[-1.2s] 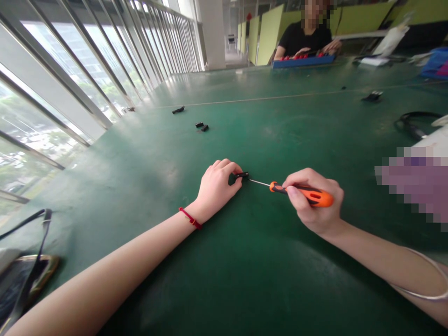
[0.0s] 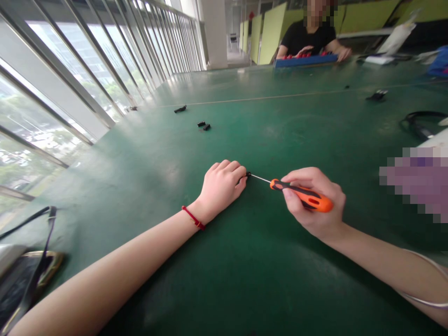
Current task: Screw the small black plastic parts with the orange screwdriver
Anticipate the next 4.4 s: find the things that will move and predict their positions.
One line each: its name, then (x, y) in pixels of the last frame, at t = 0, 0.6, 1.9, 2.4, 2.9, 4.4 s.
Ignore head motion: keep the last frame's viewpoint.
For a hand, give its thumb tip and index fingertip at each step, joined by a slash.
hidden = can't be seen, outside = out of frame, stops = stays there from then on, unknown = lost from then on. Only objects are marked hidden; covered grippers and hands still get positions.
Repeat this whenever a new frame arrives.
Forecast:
orange and black screwdriver: (297, 192) (295, 198) (283, 180) (279, 182) (279, 182) (291, 175)
small black plastic part: (247, 175) (248, 175) (248, 175) (247, 175) (251, 178) (256, 184)
left hand: (245, 177)/(241, 180) (245, 177)/(241, 181) (247, 176)/(245, 176) (247, 175)/(246, 176) (252, 180)/(250, 179) (255, 185)/(259, 184)
right hand: (283, 192)/(286, 188) (278, 193)/(284, 180) (270, 182)/(268, 178) (267, 186)/(263, 181) (267, 186)/(260, 178) (278, 177)/(280, 169)

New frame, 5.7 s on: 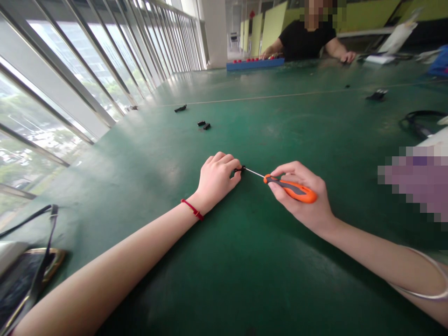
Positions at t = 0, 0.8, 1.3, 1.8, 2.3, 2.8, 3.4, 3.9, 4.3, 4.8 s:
orange and black screwdriver: (286, 186) (286, 180) (287, 190) (290, 183) (283, 183) (280, 183) (279, 183) (276, 178) (275, 181) (279, 173)
small black plastic part: (241, 168) (241, 169) (241, 170) (243, 169) (243, 169) (242, 169) (242, 168) (256, 179) (259, 183) (247, 172)
left hand: (237, 171)/(239, 172) (239, 173)/(241, 173) (239, 173)/(241, 174) (240, 171)/(243, 170) (240, 171)/(243, 169) (240, 171)/(243, 170) (240, 170)/(243, 169) (252, 182)/(254, 180) (257, 186)/(256, 184) (245, 178)/(246, 177)
right hand: (271, 186)/(276, 177) (275, 187)/(280, 174) (272, 188)/(275, 180) (277, 181)/(277, 181) (271, 183)/(270, 182) (269, 185)/(269, 182) (268, 186)/(268, 182) (265, 186)/(262, 179) (264, 188)/(262, 184) (268, 184)/(266, 177)

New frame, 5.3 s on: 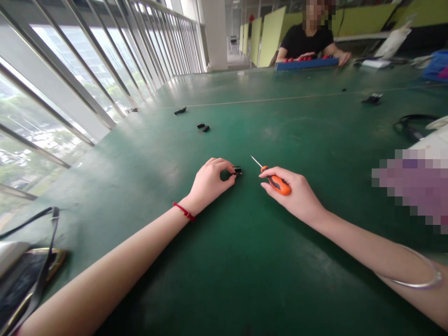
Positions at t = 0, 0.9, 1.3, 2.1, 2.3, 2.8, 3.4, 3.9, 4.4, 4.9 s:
orange and black screwdriver: (272, 178) (270, 180) (270, 180) (269, 181) (269, 181) (269, 180) (269, 181) (269, 181) (278, 174) (289, 178)
small black plastic part: (237, 171) (131, 171) (131, 171) (131, 172) (131, 171) (133, 171) (133, 171) (169, 161) (243, 159) (245, 161)
left hand: (232, 176)/(234, 175) (124, 172)/(120, 172) (129, 173)/(125, 173) (128, 174)/(125, 173) (128, 174)/(126, 172) (129, 174)/(127, 173) (131, 173)/(129, 172) (169, 166)/(168, 162) (245, 162)/(249, 160) (243, 163)/(250, 159)
right hand: (264, 187)/(262, 181) (262, 190)/(260, 185) (263, 190)/(259, 185) (262, 190)/(258, 185) (262, 190)/(258, 184) (263, 189)/(257, 184) (263, 190)/(257, 184) (262, 190)/(257, 184) (270, 179)/(265, 172) (280, 179)/(280, 177)

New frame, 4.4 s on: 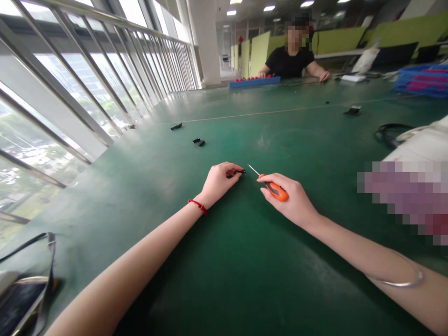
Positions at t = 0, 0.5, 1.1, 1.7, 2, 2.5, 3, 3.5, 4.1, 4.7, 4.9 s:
orange and black screwdriver: (270, 187) (281, 191) (276, 191) (278, 187) (277, 189) (278, 188) (277, 189) (278, 192) (278, 193) (277, 193) (277, 186)
right hand: (263, 191)/(258, 185) (272, 192)/(271, 190) (267, 190)/(268, 190) (268, 189)/(272, 181) (267, 191)/(270, 184) (269, 190)/(274, 176) (268, 190)/(271, 182) (267, 191)/(270, 181) (267, 191)/(271, 180) (266, 193)/(268, 183) (268, 192)/(272, 179)

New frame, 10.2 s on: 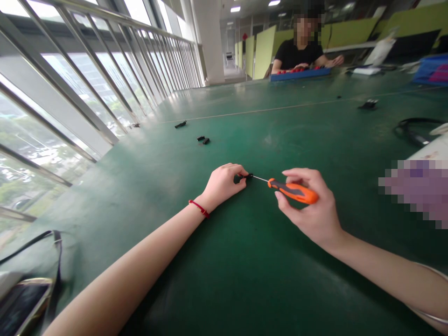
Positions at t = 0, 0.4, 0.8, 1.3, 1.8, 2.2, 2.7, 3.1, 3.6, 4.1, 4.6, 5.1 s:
orange and black screwdriver: (288, 189) (290, 199) (291, 194) (293, 199) (288, 199) (288, 199) (286, 190) (288, 199) (286, 189) (286, 191) (292, 199) (293, 195)
right hand: (277, 195)/(282, 180) (276, 196)/(276, 189) (277, 194)/(278, 187) (279, 197)/(280, 198) (276, 197)/(276, 196) (275, 197)/(280, 183) (276, 198)/(280, 181) (274, 198)/(278, 182) (276, 197)/(278, 180) (276, 198)/(279, 181) (277, 197)/(279, 189) (280, 196)/(283, 181)

